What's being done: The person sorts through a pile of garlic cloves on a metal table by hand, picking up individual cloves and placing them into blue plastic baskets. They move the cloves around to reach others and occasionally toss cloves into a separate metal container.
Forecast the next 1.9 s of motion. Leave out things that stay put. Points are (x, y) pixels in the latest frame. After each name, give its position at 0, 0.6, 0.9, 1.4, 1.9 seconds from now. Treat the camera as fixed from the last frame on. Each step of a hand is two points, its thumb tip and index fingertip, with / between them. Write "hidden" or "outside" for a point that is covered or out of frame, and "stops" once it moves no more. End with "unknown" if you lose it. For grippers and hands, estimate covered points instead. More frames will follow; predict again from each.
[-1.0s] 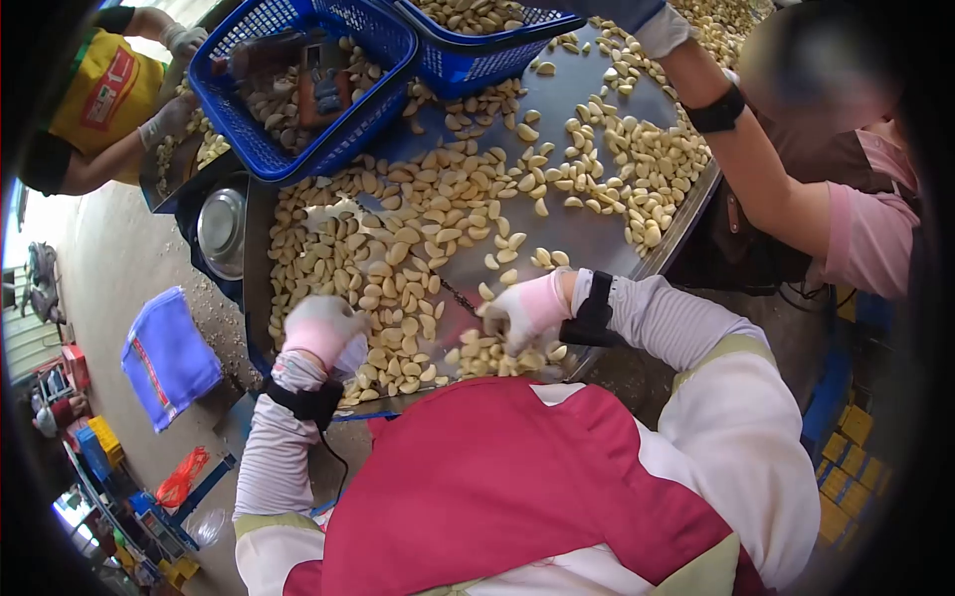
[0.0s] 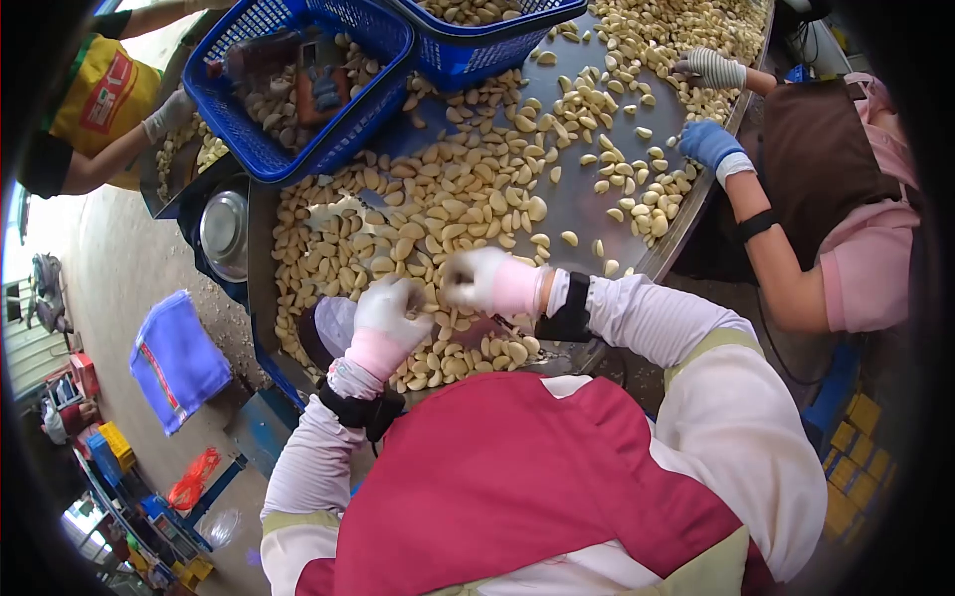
pile of peeled garlic cloves: (410, 246) (410, 246) (435, 244) (400, 231) (378, 230)
left hand: (434, 319)/(423, 307) (444, 292)/(445, 287) (468, 293)/(483, 251) (434, 355)/(431, 354) (374, 207)/(346, 169)
right hand: (454, 298)/(454, 297) (520, 306)/(526, 315) (557, 287)/(550, 281) (498, 333)/(493, 328) (436, 139)/(437, 130)

